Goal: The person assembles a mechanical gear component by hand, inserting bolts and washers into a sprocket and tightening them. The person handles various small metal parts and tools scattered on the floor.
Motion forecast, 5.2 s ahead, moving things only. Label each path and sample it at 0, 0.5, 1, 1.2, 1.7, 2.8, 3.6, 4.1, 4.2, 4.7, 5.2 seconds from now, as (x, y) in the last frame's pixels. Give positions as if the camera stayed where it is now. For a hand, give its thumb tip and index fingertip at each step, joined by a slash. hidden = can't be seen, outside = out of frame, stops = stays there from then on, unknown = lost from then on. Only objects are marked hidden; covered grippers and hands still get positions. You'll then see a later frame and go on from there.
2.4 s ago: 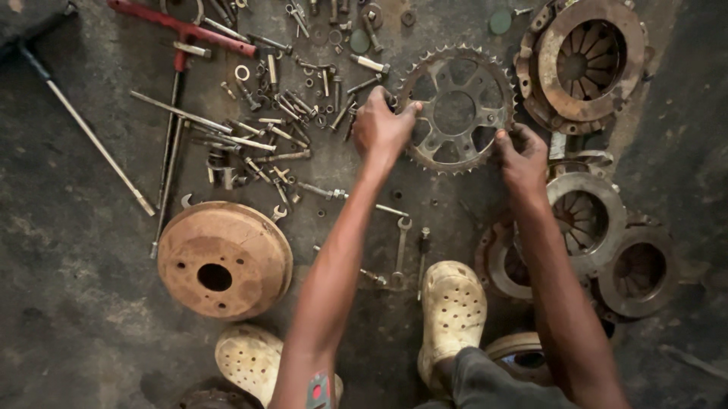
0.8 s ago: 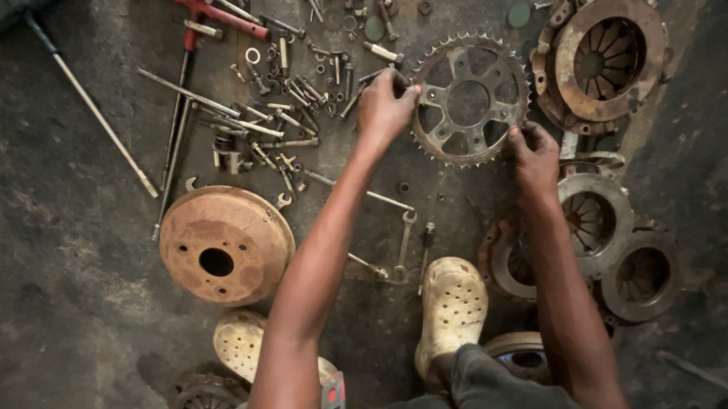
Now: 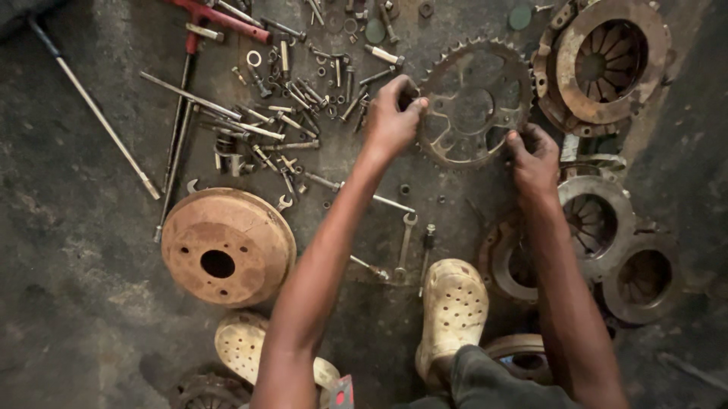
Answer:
toothed steel sprocket: (473, 103) (472, 115) (466, 112) (474, 116) (468, 119) (472, 122) (471, 120) (460, 120) (458, 119) (461, 112) (458, 108)
left hand: (424, 99)/(412, 96) (437, 139)/(421, 113) (431, 135)/(416, 116) (441, 136)/(421, 108) (441, 135)/(420, 112) (447, 136)/(431, 110) (443, 136)/(428, 122) (416, 133)/(403, 117) (413, 130)/(402, 113) (415, 115)/(404, 106) (416, 119)/(403, 110)
right hand: (511, 133)/(509, 130) (509, 132)/(507, 125) (466, 220)/(461, 205) (415, 214)/(402, 197) (403, 170)/(408, 157) (442, 128)/(416, 120) (424, 148)/(429, 142) (426, 221)/(432, 205) (440, 219)/(440, 206) (408, 220)/(424, 190) (424, 144)/(441, 127)

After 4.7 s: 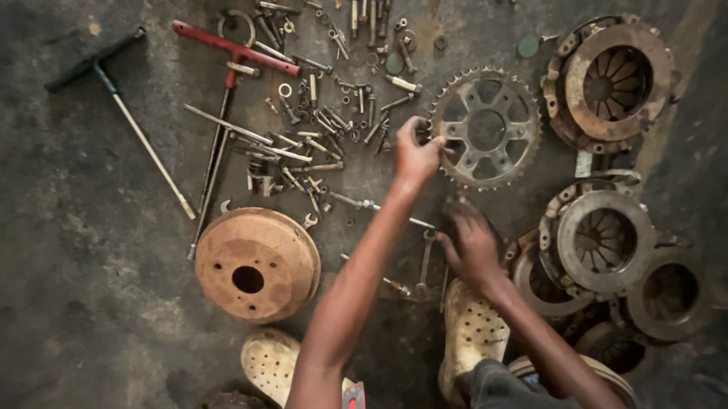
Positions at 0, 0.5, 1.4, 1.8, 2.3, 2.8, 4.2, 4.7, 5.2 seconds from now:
right hand: (439, 232)/(453, 202) (452, 164)/(468, 148) (441, 154)/(445, 136) (441, 154)/(446, 137) (437, 148)/(442, 133) (437, 146)/(445, 131) (434, 146)/(432, 144) (433, 149)/(461, 125) (433, 150)/(450, 130)

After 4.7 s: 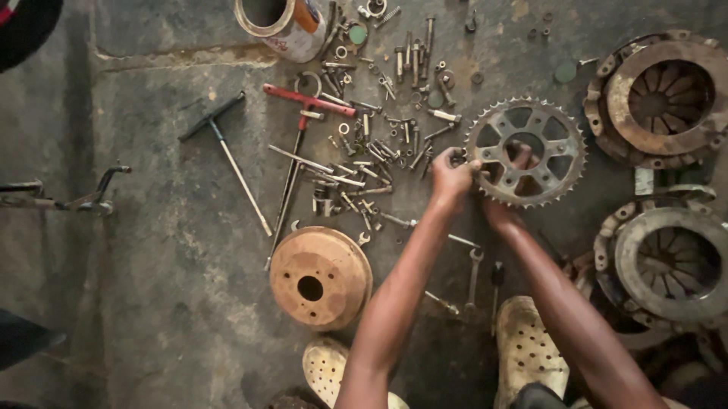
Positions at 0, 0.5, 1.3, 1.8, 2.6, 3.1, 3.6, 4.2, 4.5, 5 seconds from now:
left hand: (478, 161)/(472, 155) (476, 161)/(471, 156) (472, 164)/(466, 156) (465, 157)/(456, 160) (436, 173)/(433, 179) (476, 164)/(467, 158) (479, 157)/(469, 150) (481, 153)/(471, 149) (480, 151)/(471, 145) (499, 190)/(491, 183)
right hand: (481, 178)/(508, 153) (480, 178)/(496, 158) (485, 247)/(497, 229) (587, 185)/(610, 159) (494, 257)/(491, 233) (515, 224)/(515, 210) (476, 245)/(479, 231) (482, 210)/(479, 195) (470, 220)/(465, 203) (465, 264)/(458, 241)

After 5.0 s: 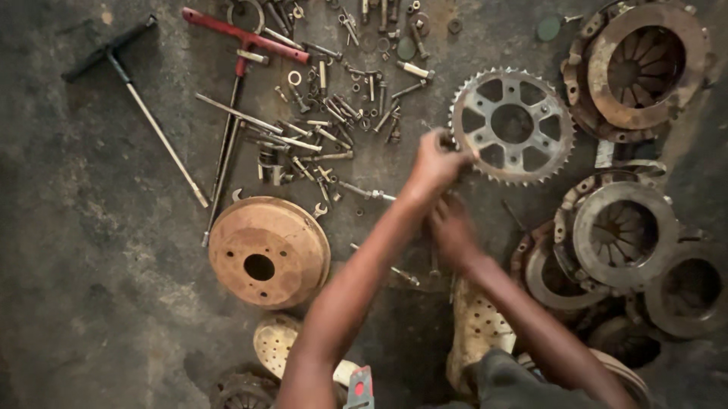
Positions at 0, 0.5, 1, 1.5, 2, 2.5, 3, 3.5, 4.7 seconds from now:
toothed steel sprocket: (512, 125) (526, 149) stops
short steel bolt: hidden (448, 134) (448, 134) (447, 155) (446, 177) (469, 186) (472, 187) (474, 185) (488, 195)
left hand: (474, 150)/(465, 141) (495, 190)/(480, 191) (474, 175)/(453, 177) (451, 129)/(461, 114) (434, 172)/(444, 165) (455, 183)/(462, 173) (462, 182)/(473, 176) (465, 181)/(471, 173) (479, 193)/(485, 183)
right hand: (430, 224)/(424, 201) (415, 265)/(407, 244) (422, 259)/(419, 243) (429, 256)/(432, 242) (479, 201)/(483, 183) (483, 195)/(490, 179) (482, 196)/(488, 180) (486, 197)/(489, 180) (508, 190)/(504, 203)

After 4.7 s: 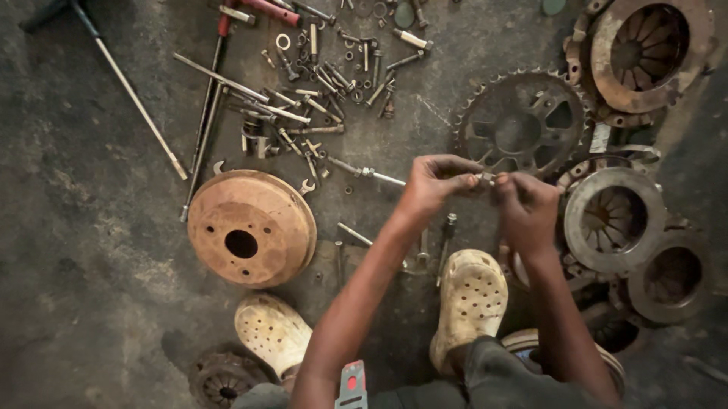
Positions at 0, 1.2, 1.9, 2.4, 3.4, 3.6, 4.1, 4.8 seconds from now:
short steel bolt: (483, 180) (479, 166) (479, 155) (476, 190) (502, 183) (498, 186) (498, 177) (507, 169)
small steel nut: (490, 180) (483, 167) (490, 156) hidden hidden hidden hidden hidden
left hand: (474, 177)/(481, 168) (462, 161)/(474, 158) (464, 152)/(474, 149) (470, 189)/(474, 180) (495, 181)/(498, 166) (494, 184)/(499, 170) (498, 181)/(497, 169) (502, 169)/(504, 157)
right hand: (504, 176)/(499, 189) (534, 178)/(552, 145) (504, 179)/(524, 149) (485, 192)/(476, 193) (496, 194)/(495, 184) (499, 195)/(494, 187) (506, 182)/(493, 179) (512, 171)/(498, 175)

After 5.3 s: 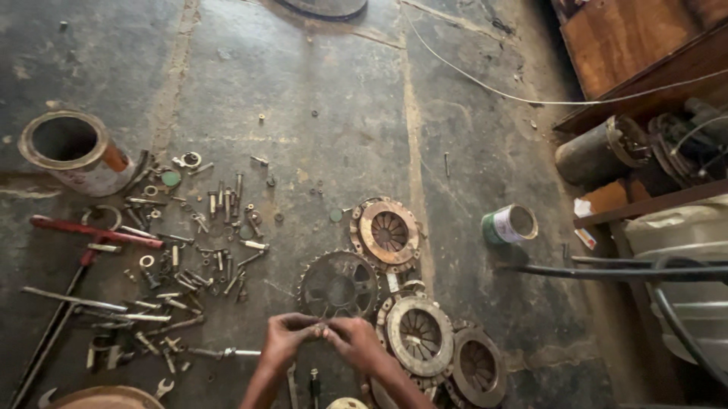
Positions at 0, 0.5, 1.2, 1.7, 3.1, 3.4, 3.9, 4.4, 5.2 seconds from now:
toothed steel sprocket: (339, 289) (339, 289) (339, 289) (332, 299) (317, 294) stops
short steel bolt: (321, 328) (316, 323) (295, 320) (280, 324) (295, 330) (296, 331) (297, 332) (297, 333) hidden
left hand: (319, 331)/(319, 322) (312, 326)/(313, 318) (291, 328)/(295, 312) (284, 327)/(278, 319) (300, 327)/(298, 318) (305, 332)/(300, 319) (305, 329)/(301, 320) (304, 328)/(302, 318) (306, 323)/(301, 324)
right hand: (329, 336)/(328, 327) (317, 331)/(319, 326) (347, 314)/(353, 295) (323, 345)/(336, 311) (318, 339)/(324, 304) (312, 346)/(324, 296) (312, 346)/(320, 306) stops

